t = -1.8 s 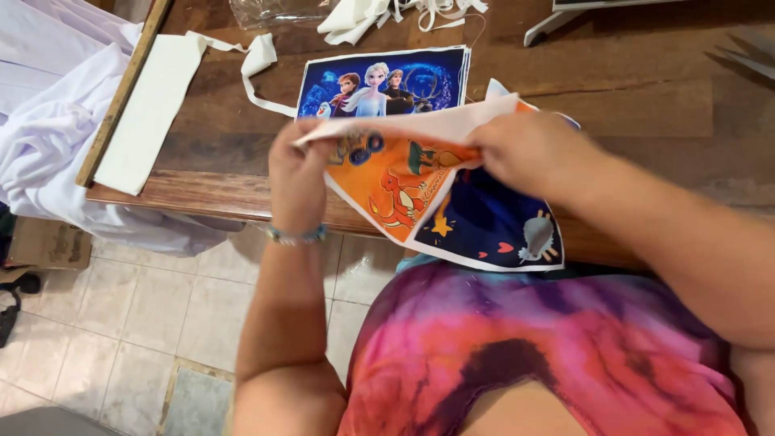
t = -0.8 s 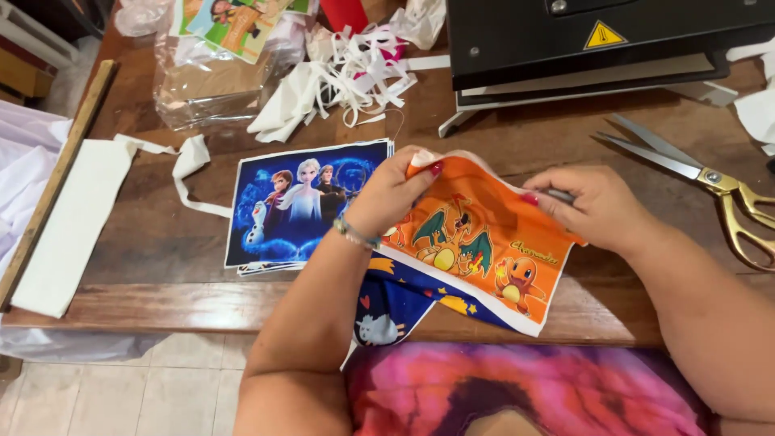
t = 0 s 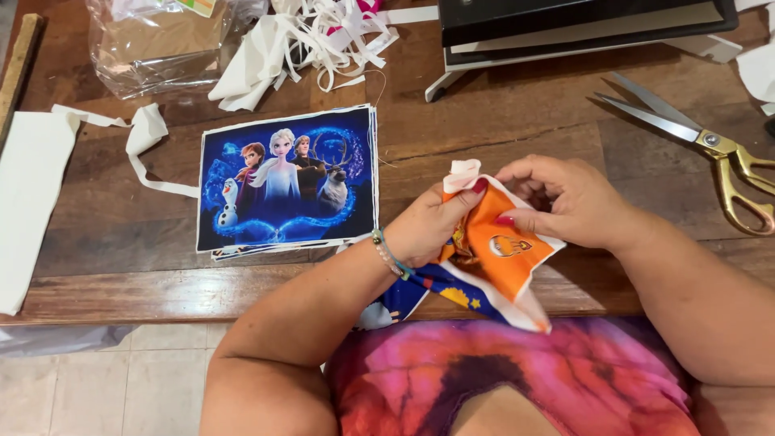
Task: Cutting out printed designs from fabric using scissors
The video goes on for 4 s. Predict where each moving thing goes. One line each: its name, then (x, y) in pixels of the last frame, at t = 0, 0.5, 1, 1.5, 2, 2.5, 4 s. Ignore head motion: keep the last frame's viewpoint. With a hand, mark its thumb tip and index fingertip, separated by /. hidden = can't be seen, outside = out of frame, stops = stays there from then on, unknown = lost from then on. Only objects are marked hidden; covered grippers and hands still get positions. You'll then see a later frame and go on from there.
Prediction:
orange and blue printed fabric: (475, 260) (457, 261) (440, 246) (425, 237) (378, 225) (370, 224) (375, 220)
gold-handled scissors: (711, 142) (711, 142) (705, 189) (721, 252) (512, 214) (462, 181) (460, 178)
left hand: (491, 190)/(499, 190) (488, 212)/(495, 206) (449, 157)/(450, 181) (445, 174)/(441, 157) (374, 135)/(380, 137) (386, 155)/(386, 147) (380, 138)/(383, 130)
right hand: (502, 217)/(501, 182) (637, 158)/(641, 139) (739, 253)/(743, 231) (748, 335)/(746, 269) (531, 285)/(504, 208) (530, 231)/(507, 178) (530, 220)/(518, 181)

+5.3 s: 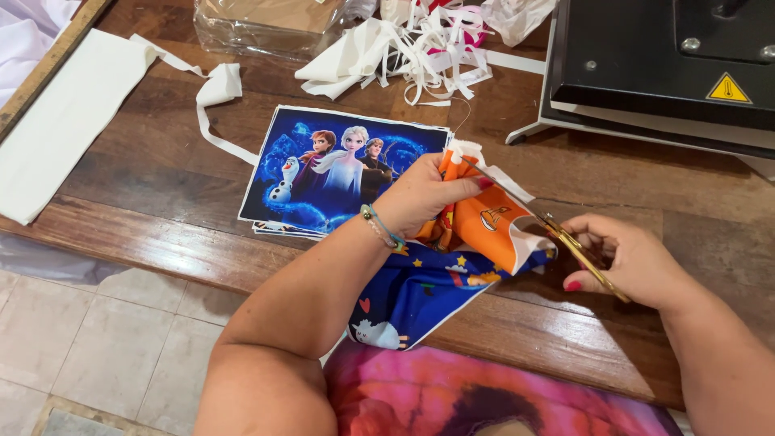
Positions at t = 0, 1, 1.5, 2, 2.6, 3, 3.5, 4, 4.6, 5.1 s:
left hand: (487, 182)/(491, 176) (495, 191)/(499, 183) (492, 187)/(494, 175) (483, 187)/(489, 180) (486, 188)/(495, 178) (496, 202)/(506, 189) (493, 189)/(493, 177) (483, 185)/(484, 179) (479, 187)/(481, 176) (487, 195)/(493, 184)

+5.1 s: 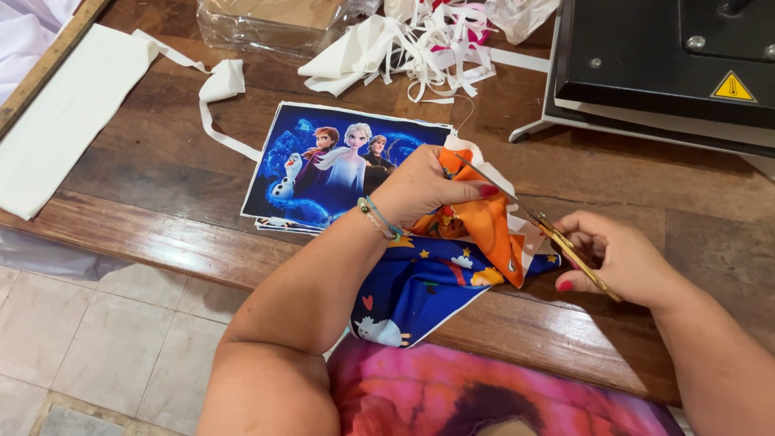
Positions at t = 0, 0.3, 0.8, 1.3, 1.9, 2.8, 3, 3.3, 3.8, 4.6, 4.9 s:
left hand: (489, 193)/(496, 182) (492, 193)/(494, 181) (500, 200)/(499, 192) (490, 178)/(483, 172) (486, 181)/(487, 175) (498, 192)/(501, 188) (496, 189)/(498, 186) (490, 189)/(485, 186) (474, 173)/(472, 169) (474, 177)/(462, 183) (481, 188)/(479, 189)

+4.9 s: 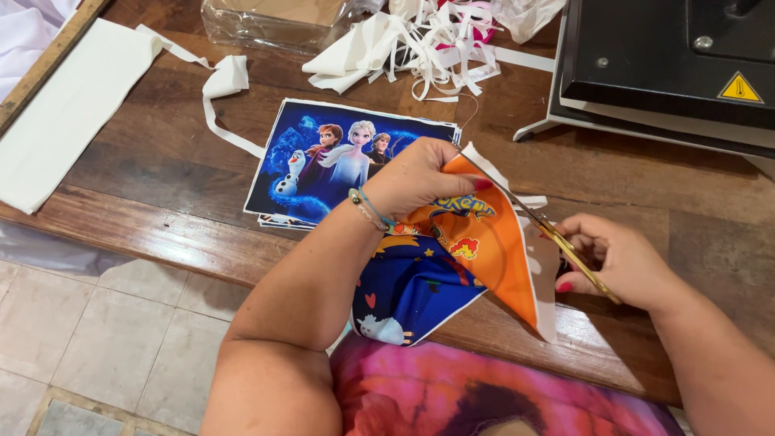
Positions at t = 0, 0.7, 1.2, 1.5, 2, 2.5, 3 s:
left hand: (484, 188)/(482, 188) (492, 196)/(491, 201) (499, 198)/(483, 204) (487, 165)/(489, 174) (496, 172)/(499, 184) (496, 178)/(493, 189) (507, 189)/(501, 206)

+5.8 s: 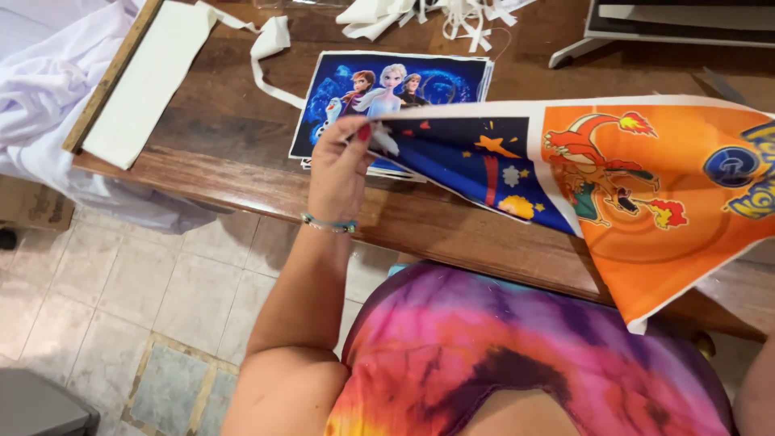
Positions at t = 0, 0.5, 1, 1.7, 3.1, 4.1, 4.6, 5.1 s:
orange and blue printed fabric: (587, 176) (598, 194) (607, 175) (601, 232) (568, 240) (539, 213) (485, 174) (473, 173)
gold-handled scissors: (724, 87) (724, 87) (724, 87) (724, 87) (724, 87) (724, 87) (689, 156) (669, 195)
left hand: (368, 128)/(373, 119) (428, 108)/(431, 86) (461, 83)/(456, 89) (548, 197)/(553, 174) (554, 219)/(556, 179) (594, 187)/(599, 178) (520, 111)/(523, 98) (516, 113)/(511, 110)

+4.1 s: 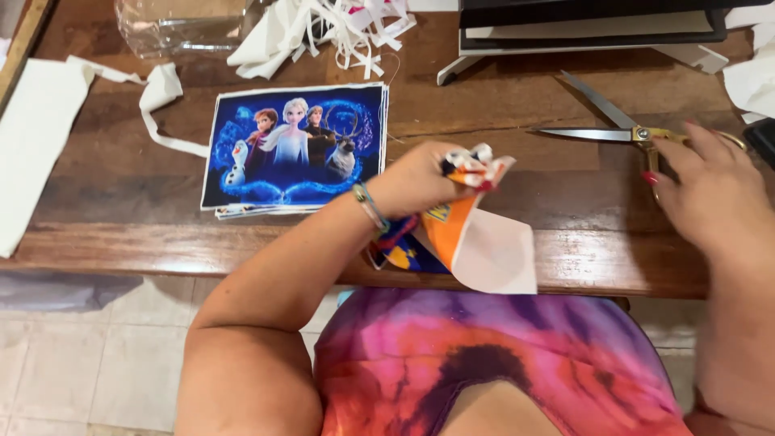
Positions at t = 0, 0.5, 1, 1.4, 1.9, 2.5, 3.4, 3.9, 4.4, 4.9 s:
orange and blue printed fabric: (451, 224) (395, 197) (384, 198) (378, 198) (383, 205) (387, 205) (362, 177) (362, 178) (374, 182) (372, 180)
gold-handled scissors: (642, 134) (630, 181) (621, 219) (506, 131) (496, 165) (491, 166) (495, 159) stops
left hand: (490, 193)/(493, 183) (411, 135)/(414, 122) (409, 137)/(404, 135) (403, 126)/(397, 133) (411, 140)/(411, 142) (418, 138)/(414, 141) (372, 106)/(373, 104) (369, 102)/(371, 99) (387, 116)/(393, 108) (383, 111)/(387, 104)

